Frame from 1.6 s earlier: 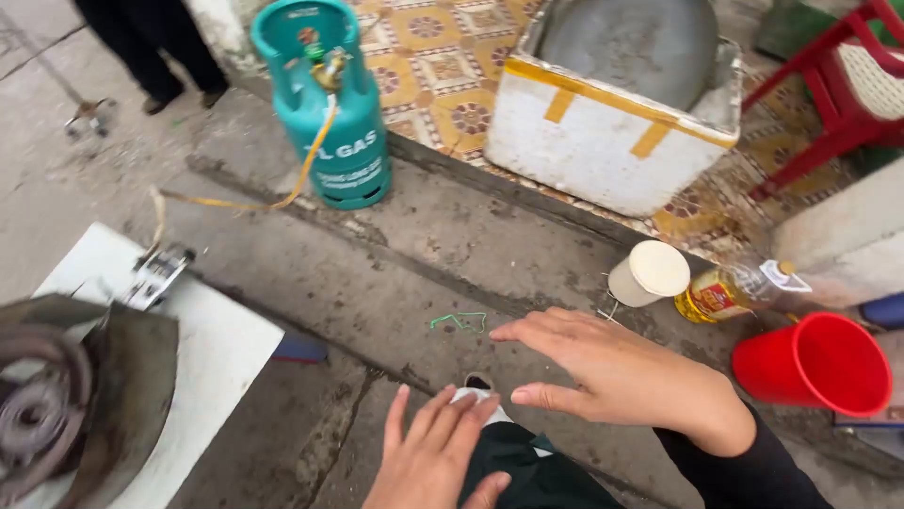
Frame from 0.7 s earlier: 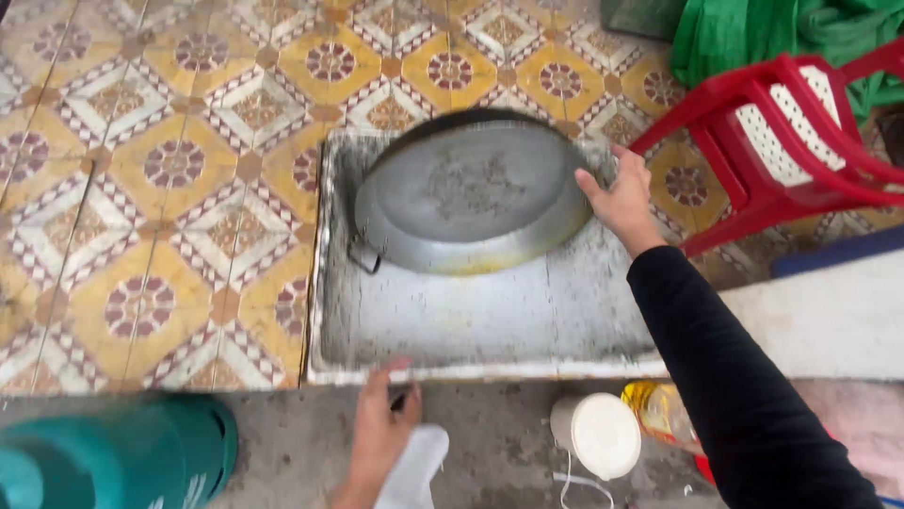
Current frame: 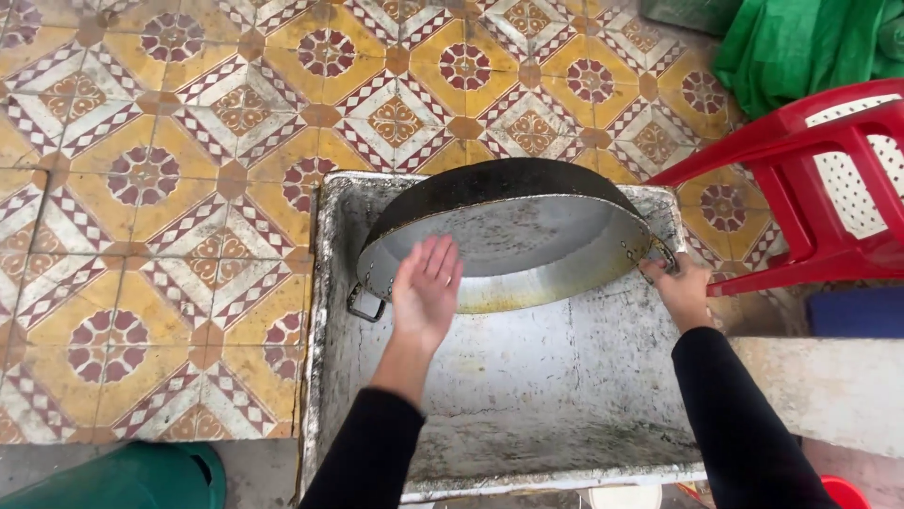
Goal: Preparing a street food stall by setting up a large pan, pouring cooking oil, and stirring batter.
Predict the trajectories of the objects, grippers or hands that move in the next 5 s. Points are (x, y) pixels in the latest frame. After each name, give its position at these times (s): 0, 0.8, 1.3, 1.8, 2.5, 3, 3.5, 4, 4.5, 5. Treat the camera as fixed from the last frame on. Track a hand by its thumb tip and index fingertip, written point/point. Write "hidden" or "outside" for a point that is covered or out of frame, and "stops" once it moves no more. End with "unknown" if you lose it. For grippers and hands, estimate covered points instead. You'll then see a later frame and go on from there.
large two-handled metal pan: (511, 238) (629, 249) outside outside outside outside outside outside outside outside
left hand: (416, 246)/(432, 240) (230, 195)/(348, 143) outside unknown
right hand: (645, 265)/(663, 263) outside unknown

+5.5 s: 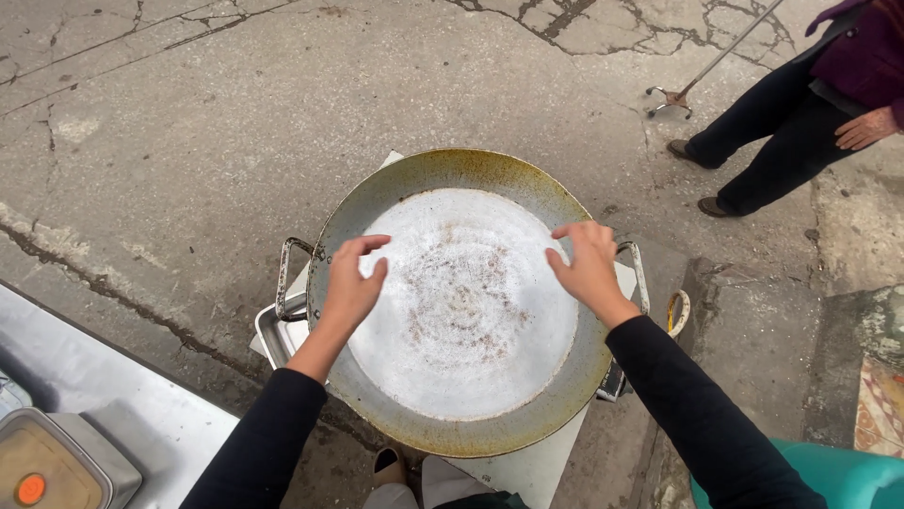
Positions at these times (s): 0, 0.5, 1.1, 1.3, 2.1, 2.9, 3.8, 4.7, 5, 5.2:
container lid with orange valve: (35, 478) (35, 478) (35, 478) (35, 478) (35, 478) (35, 478) (35, 478) (35, 478) outside outside
rectangular steel container of corn: (56, 471) (56, 471) (56, 471) (56, 471) (56, 471) (56, 471) (56, 471) (56, 471) (69, 456) (68, 470)
left hand: (384, 263)/(389, 239) (379, 390)/(376, 357) outside outside outside outside outside outside outside outside
right hand: (549, 254)/(555, 239) (387, 368)/(389, 351) outside/(2, 429) (8, 446)/(5, 448) outside outside outside outside outside outside

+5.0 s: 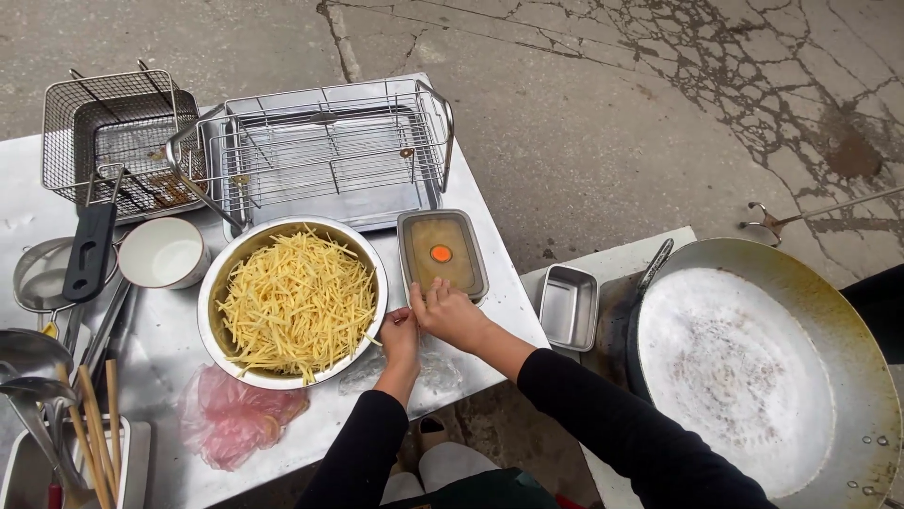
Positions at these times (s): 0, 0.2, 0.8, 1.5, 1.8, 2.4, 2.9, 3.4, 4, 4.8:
container lid with orange valve: (441, 253) (445, 222) (474, 266) (403, 290) stops
small ladle with maroon handle: (42, 431) (42, 431) (42, 431) (42, 431) (42, 431) (45, 426) (25, 311) (467, 253) (450, 259) (469, 259)
clear plastic bag: (431, 376) (431, 376) (431, 376) (431, 376) (431, 376) (431, 376) (431, 376) (431, 376) (412, 369) (227, 486)
left hand: (416, 307)/(409, 311) (420, 307)/(412, 311) (417, 322)/(408, 330) (424, 307)/(414, 315) (284, 382)/(288, 374) (53, 436)/outside (91, 354)/outside (458, 298)/(460, 275) (379, 377)/(384, 370) (197, 446)/(183, 461)
right hand: (431, 303)/(418, 288) (461, 249)/(448, 232) (477, 312)/(482, 303) (490, 298)/(477, 289) (477, 268)/(477, 247) (44, 405)/(58, 379) (7, 269)/outside (471, 320)/(474, 288) (443, 328)/(439, 289) (359, 386)/(358, 363)

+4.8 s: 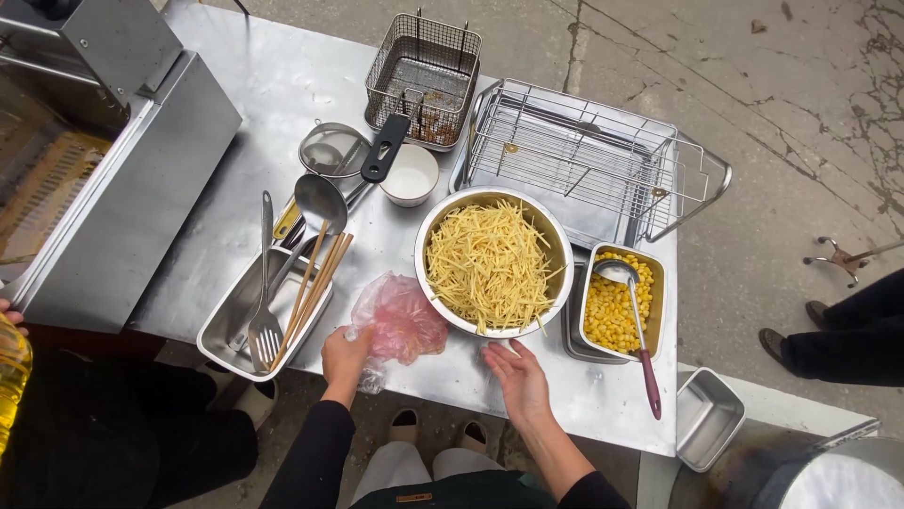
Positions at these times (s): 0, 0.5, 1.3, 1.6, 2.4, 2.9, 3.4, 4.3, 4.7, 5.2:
clear plastic bag: (367, 370) (345, 370) (430, 426) (454, 399) hidden hidden hidden hidden hidden hidden
pink plastic bag: (401, 320) (401, 339) (428, 371) (434, 355) (386, 291) stops
stack of printed papers: hidden hidden hidden hidden outside hidden hidden (506, 387) (507, 413) (503, 415)
left hand: (373, 327)/(351, 330) (345, 326)/(343, 321) (426, 340)/(442, 346) (431, 332)/(434, 337) unknown
right hand: (509, 362)/(511, 342) (443, 367)/(441, 348) (409, 388)/(432, 310) (436, 354)/(429, 330) unknown

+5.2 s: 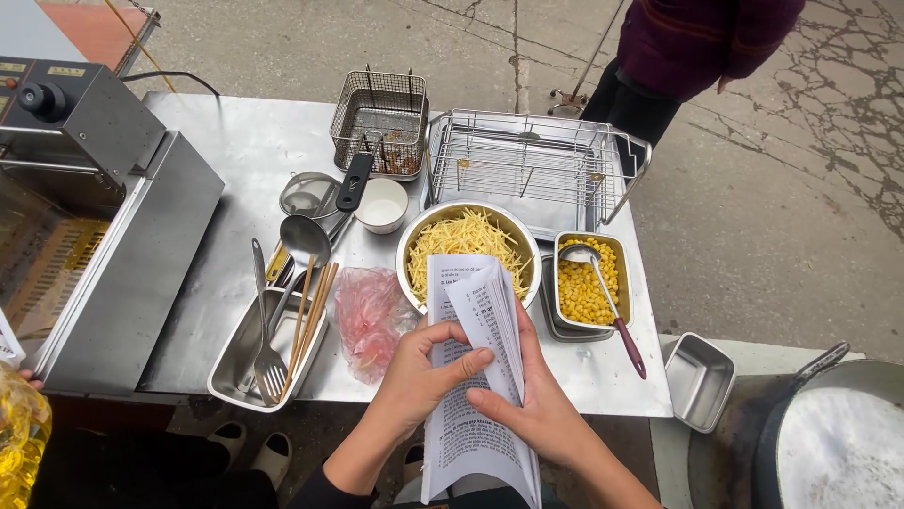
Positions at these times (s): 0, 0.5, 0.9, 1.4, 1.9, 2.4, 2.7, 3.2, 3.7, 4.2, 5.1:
stack of printed papers: (477, 379) (661, 336) (610, 397) (746, 406) (681, 402) (524, 428) (513, 423) (576, 415) (501, 306) (345, 387) outside
single printed paper sheet: hidden (364, 354) (345, 372) (478, 400) (490, 369) (488, 348) (488, 348) (488, 349) (488, 369) (486, 398) hidden
left hand: (488, 356)/(479, 349) (280, 367)/(275, 376) (330, 389)/(323, 386) (438, 435)/(428, 433) (473, 408)/(465, 415) (445, 328)/(420, 338) (445, 309)/(433, 306) (472, 375)/(453, 338) (435, 352)/(437, 312) (335, 474)/(296, 430) outside
right hand: (477, 383)/(505, 299) (733, 333)/(726, 324) (674, 387)/(671, 381) (836, 436)/(845, 433) (748, 410)/(751, 403) (579, 398)/(576, 399) (570, 399)/(566, 399) (621, 380)/(616, 383) (552, 270)/(544, 255) (392, 376)/(383, 341) outside

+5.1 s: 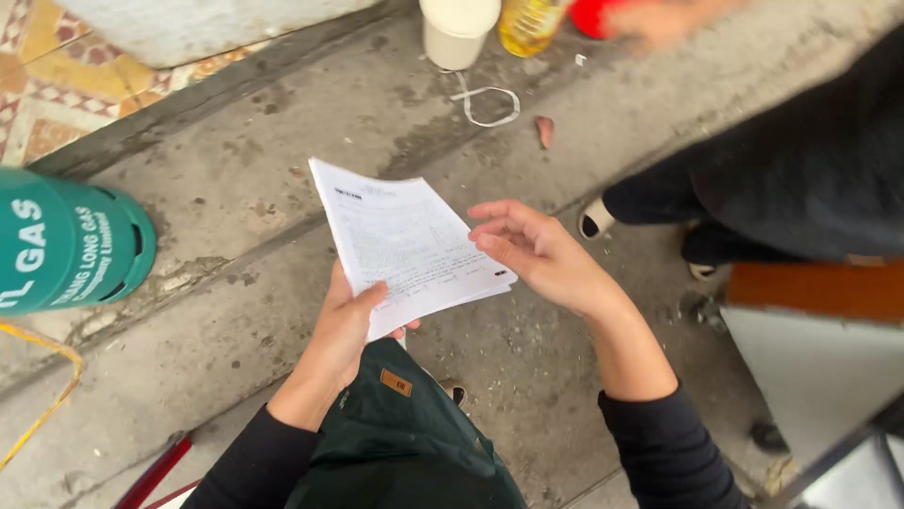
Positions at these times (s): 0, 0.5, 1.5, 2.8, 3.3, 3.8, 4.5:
white styrofoam box with yellow tape: (212, 21) (212, 21) outside outside stops
stack of printed papers: (407, 247) outside outside outside outside outside hidden
left hand: (381, 281)/(374, 250) outside outside outside (123, 187)/(92, 188) (227, 171)/(227, 177) (188, 334)/(168, 332)
right hand: (483, 243)/(471, 215) outside outside outside unknown

